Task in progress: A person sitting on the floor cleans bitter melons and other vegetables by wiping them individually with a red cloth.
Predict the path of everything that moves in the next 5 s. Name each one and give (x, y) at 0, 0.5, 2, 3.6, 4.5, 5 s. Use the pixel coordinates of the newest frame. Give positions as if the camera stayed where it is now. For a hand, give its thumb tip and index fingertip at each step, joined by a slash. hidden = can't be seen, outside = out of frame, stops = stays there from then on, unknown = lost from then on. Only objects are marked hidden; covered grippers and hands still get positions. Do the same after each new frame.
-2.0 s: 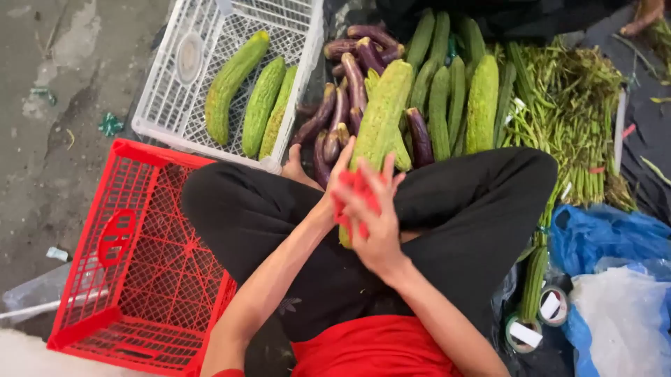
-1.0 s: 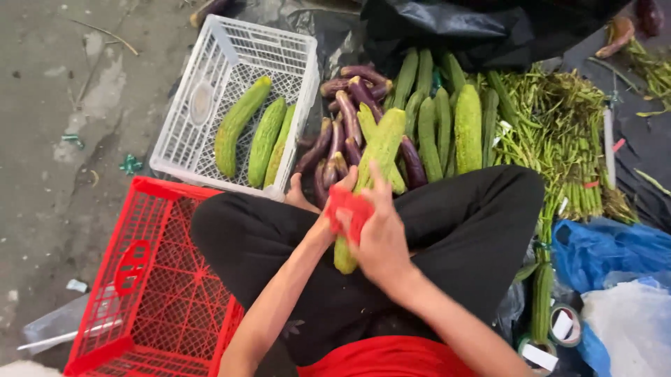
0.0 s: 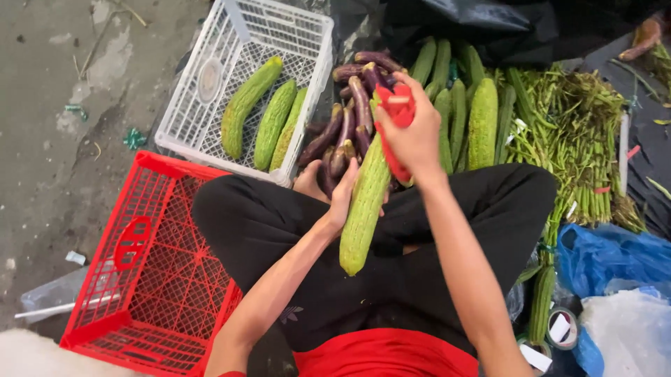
large light green bitter melon: (369, 188) (373, 195) (375, 205) (376, 201) (361, 189) (341, 171)
red cloth: (396, 117) (397, 126) (389, 159) (399, 157) (316, 211) (219, 274)
left hand: (347, 156)/(383, 167) (371, 173)/(385, 194) (357, 165)/(390, 188) (365, 162)/(387, 159) (346, 151)/(369, 161) (342, 151)/(368, 158)
right hand: (377, 115)/(394, 75) (377, 112)/(378, 103) (371, 159)/(385, 157) (370, 159)/(419, 112) unknown

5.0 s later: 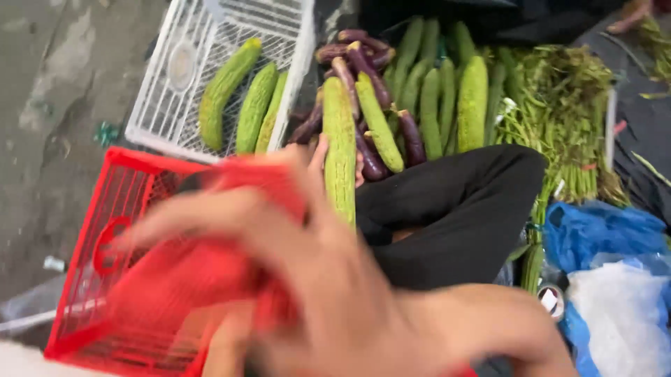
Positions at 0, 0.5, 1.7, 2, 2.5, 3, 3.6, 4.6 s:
large light green bitter melon: (340, 157) (367, 179) (346, 163) (363, 180) (367, 183) (354, 165) (363, 175) (372, 197)
red cloth: (215, 262) (379, 126) (365, 190) (383, 166) (390, 134) (362, 159) (370, 160) (393, 168)
left hand: (340, 137)/(368, 144) (354, 150)/(377, 149) (323, 124)/(353, 136) (342, 138)/(365, 132) (360, 141)/(382, 142) (342, 137)/(351, 134) (319, 147)/(316, 141) (388, 167)/(390, 159)
right hand: (240, 267)/(209, 203) (348, 132)/(390, 73) (344, 201)/(361, 183) (357, 171)/(374, 158) (364, 140)/(377, 113) (339, 178)/(348, 129) (353, 164)/(381, 153) (375, 159)/(395, 119)

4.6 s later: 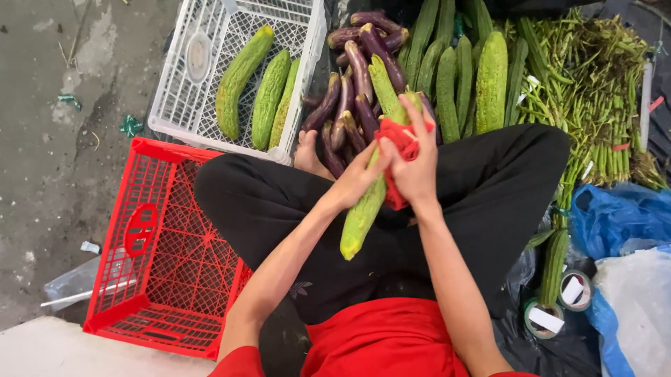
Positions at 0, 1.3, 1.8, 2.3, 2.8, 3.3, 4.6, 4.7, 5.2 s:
large light green bitter melon: (377, 180) (384, 176) (376, 169) (375, 169) (374, 160) (380, 163) (383, 175) (384, 181) (390, 186)
red cloth: (398, 150) (405, 141) (375, 165) (377, 168) (374, 153) (402, 152) (413, 151) (424, 141) (442, 126)
left hand: (393, 148)/(396, 140) (380, 142)/(404, 150) (363, 123)/(397, 119) (345, 126)/(385, 125) (342, 123)/(384, 120) (349, 123)/(395, 117) (338, 126)/(389, 118) (327, 125)/(374, 109) (374, 133)/(415, 148)
right hand: (379, 141)/(399, 98) (377, 160)/(391, 132) (357, 183)/(355, 150) (367, 183)/(365, 142) (351, 168)/(372, 142) (380, 139)/(395, 130) (391, 145)/(440, 77) (406, 133)/(434, 90) (433, 107)/(443, 105)

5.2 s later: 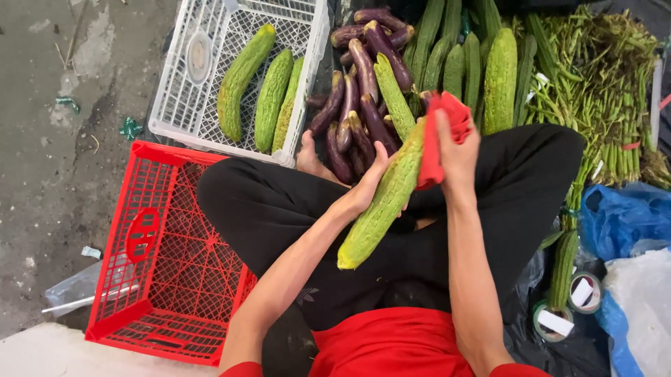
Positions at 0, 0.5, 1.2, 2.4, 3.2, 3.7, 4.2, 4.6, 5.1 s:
large light green bitter melon: (390, 192) (375, 179) (385, 193) (395, 195) (383, 184) (375, 174) (383, 176) (366, 156) (365, 158)
red cloth: (441, 131) (394, 158) (439, 148) (459, 165) (430, 155) (389, 173) (413, 150) (374, 144) (366, 151)
left hand: (373, 139)/(415, 153) (350, 122)/(391, 130) (380, 142)/(418, 153) (372, 148)/(426, 169) (354, 143)/(410, 156) (340, 134)/(392, 146) (390, 144)/(407, 136) (328, 119)/(360, 108) (329, 122)/(363, 129)
right hand: (432, 112)/(442, 109) (362, 156)/(408, 97) (445, 107)/(422, 117) (469, 124)/(437, 123) (439, 119)/(418, 102) (360, 172)/(419, 82) (402, 125)/(429, 103) (354, 162)/(401, 108) (373, 155)/(394, 138)

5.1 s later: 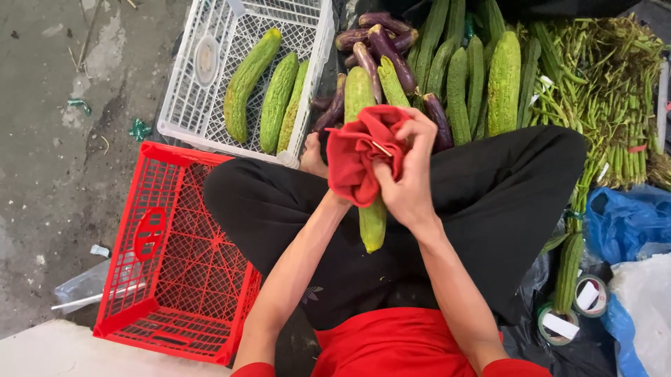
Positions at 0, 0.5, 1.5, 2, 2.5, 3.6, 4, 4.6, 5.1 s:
large light green bitter melon: (366, 159) (369, 162) (381, 160) (381, 178) (381, 169) (367, 169) (382, 182) (379, 172) (358, 177)
red cloth: (367, 152) (367, 147) (396, 137) (393, 155) (441, 155) (382, 173) (421, 84) (384, 165) (384, 158)
left hand: (331, 123)/(364, 130) (325, 144)/(353, 143) (391, 150)/(388, 128) (385, 147)/(399, 134) (390, 147)/(384, 120) (347, 122)/(381, 126) (366, 140)/(394, 141) (358, 132)/(382, 127) (345, 136)/(382, 130)
right hand: (374, 156)/(395, 139) (361, 162)/(371, 133) (401, 143)/(431, 90) (365, 176)/(384, 132) (458, 122)/(455, 145) (352, 184)/(364, 136) (392, 72)/(406, 74) (355, 157)/(376, 149) (354, 154)/(371, 154)

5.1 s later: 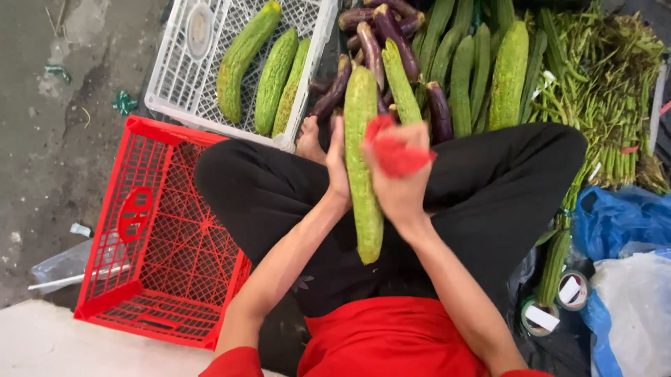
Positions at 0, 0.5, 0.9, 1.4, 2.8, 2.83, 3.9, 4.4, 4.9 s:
large light green bitter melon: (363, 165) (380, 184) (369, 161) (381, 172) (364, 143) (365, 145) (384, 178) (383, 176) (389, 184)
red cloth: (395, 148) (440, 106) (366, 209) (442, 78) (358, 196) (360, 192) (425, 114) (430, 70) (461, 108)
left hand: (352, 122)/(390, 118) (371, 128)/(405, 142) (355, 115)/(391, 134) (373, 124)/(397, 134) (339, 100)/(374, 121) (343, 98)/(378, 121) (377, 133)/(397, 132) (376, 133)/(402, 141) (392, 146)/(407, 132)
right hand: (363, 141)/(382, 143) (394, 101)/(425, 98) (343, 209)/(347, 209) (405, 92)/(426, 68) (355, 202)/(371, 204) (357, 195)/(374, 197) (398, 116)/(423, 81) (411, 74)/(415, 48) (461, 104)/(450, 96)

